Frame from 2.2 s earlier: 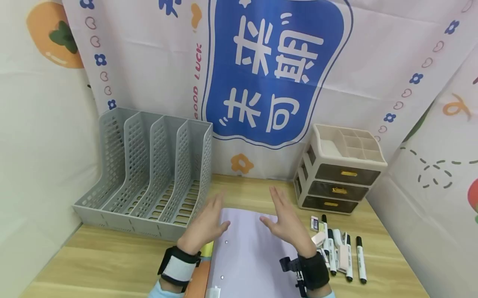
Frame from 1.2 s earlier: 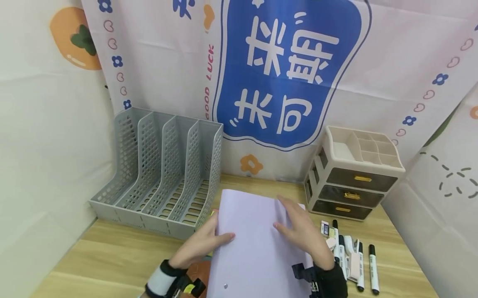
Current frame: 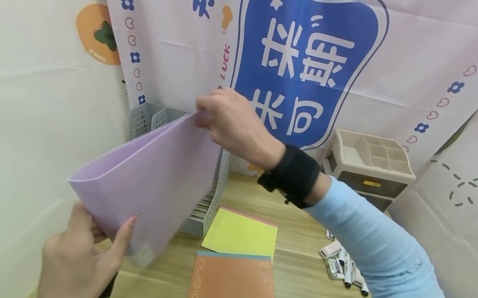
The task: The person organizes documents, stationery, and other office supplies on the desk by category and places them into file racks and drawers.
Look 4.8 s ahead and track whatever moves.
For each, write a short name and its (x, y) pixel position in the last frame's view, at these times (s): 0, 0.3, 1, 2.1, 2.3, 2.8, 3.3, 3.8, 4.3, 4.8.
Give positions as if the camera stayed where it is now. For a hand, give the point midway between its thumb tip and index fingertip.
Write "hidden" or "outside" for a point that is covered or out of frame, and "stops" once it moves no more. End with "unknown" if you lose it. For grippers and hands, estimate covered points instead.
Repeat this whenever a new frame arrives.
purple plastic folder: (153, 186) (138, 170) (170, 146) (171, 155) stops
orange notebook with blue spine: (233, 277) (233, 277) (233, 277) (233, 277) (233, 277) (238, 283) (237, 278) (250, 260) (235, 221) (226, 202)
left hand: (116, 215) (102, 192) (146, 143) (140, 177) (143, 201) (215, 262) (215, 265) (213, 271) (204, 244) (203, 230)
right hand: (191, 123) (169, 104) (178, 103) (213, 156) (241, 207) (259, 265) (257, 256) (270, 237) (254, 204) (237, 180)

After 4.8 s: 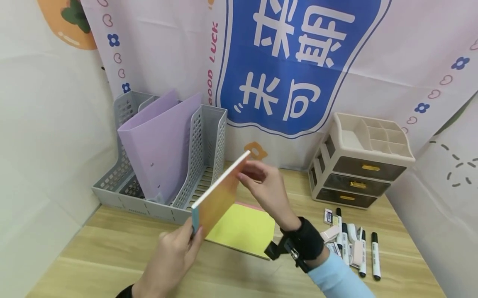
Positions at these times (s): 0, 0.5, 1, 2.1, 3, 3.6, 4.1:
orange notebook with blue spine: (220, 196) (198, 169) (198, 161) (208, 164) stops
yellow notebook with pink spine: (243, 229) (243, 229) (243, 229) (243, 229) (243, 229) (243, 229) (253, 231)
left hand: (197, 226) (181, 197) (185, 185) (199, 171) (195, 196) (235, 225) (235, 208)
right hand: (231, 171) (204, 146) (186, 152) (198, 162) (257, 205) (262, 220) (264, 211)

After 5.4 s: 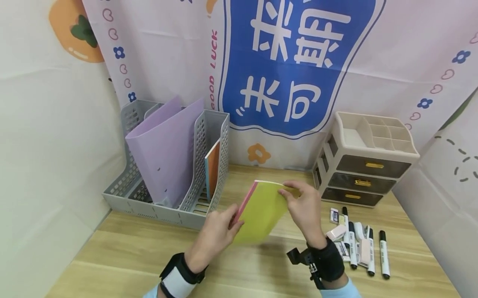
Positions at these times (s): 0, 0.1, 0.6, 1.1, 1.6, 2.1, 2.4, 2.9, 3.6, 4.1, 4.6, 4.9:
yellow notebook with pink spine: (260, 211) (259, 219) (241, 211) (221, 192) (192, 172) (195, 160) (206, 156) (213, 160) (213, 162) (218, 155) stops
left hand: (234, 221) (235, 225) (222, 229) (199, 225) (172, 208) (178, 186) (190, 176) (200, 179) (202, 179) (195, 170) (281, 169) (324, 148)
right hand: (273, 188) (270, 189) (240, 186) (201, 193) (165, 178) (173, 155) (185, 148) (199, 154) (200, 161) (218, 172) (309, 170) (358, 164)

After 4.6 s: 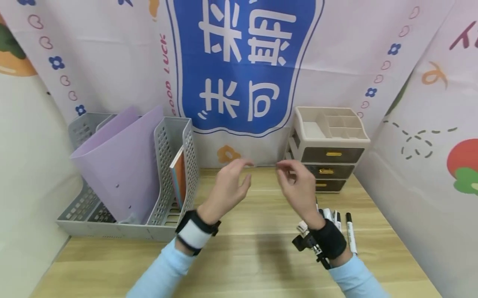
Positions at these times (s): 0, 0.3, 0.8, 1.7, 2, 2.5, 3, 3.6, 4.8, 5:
translucent top drawer with gold handle: (332, 155) (332, 155) (330, 154) (339, 166) (340, 171) stops
white eraser with dark printed sleeve: (306, 206) (306, 206) (306, 206) (306, 206) (306, 206) (306, 206) (306, 206) (306, 206) (306, 198) (306, 196)
left hand: (246, 169) (286, 144) (297, 142) (298, 138) (298, 138) (299, 141) (306, 187) stops
right hand: (273, 167) (319, 155) (329, 150) (344, 174) (346, 180) (354, 195) (343, 226) (337, 218) unknown

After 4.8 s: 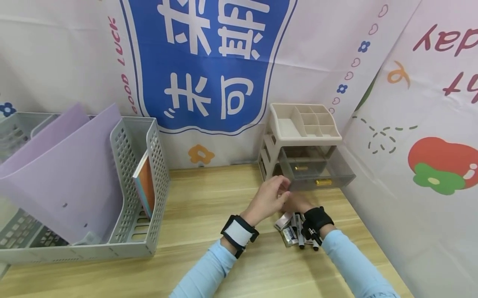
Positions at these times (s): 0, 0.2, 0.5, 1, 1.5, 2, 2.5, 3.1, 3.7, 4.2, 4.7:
white eraser with dark printed sleeve: (282, 196) (282, 195) (294, 198) (304, 211) (302, 163) (287, 176) stops
white eraser with dark printed sleeve: (289, 235) (289, 235) (289, 235) (289, 235) (289, 235) (289, 235) (289, 235) (290, 234) (298, 230) (312, 218) (315, 165)

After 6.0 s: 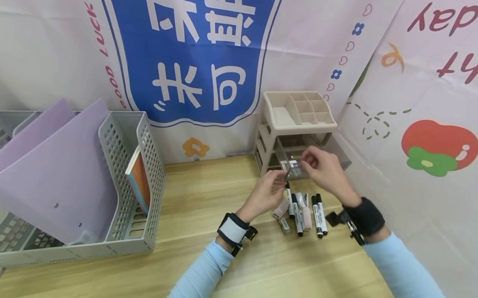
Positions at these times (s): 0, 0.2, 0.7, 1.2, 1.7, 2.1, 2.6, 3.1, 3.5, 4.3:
eraser with pale green sleeve: (285, 225) (285, 225) (296, 215) (307, 205) (312, 167) (304, 148) (302, 162) stops
right hand: (295, 164) (290, 197) (278, 219) (292, 209) (300, 162) (295, 147) (296, 160) (297, 158) (285, 201) (274, 189)

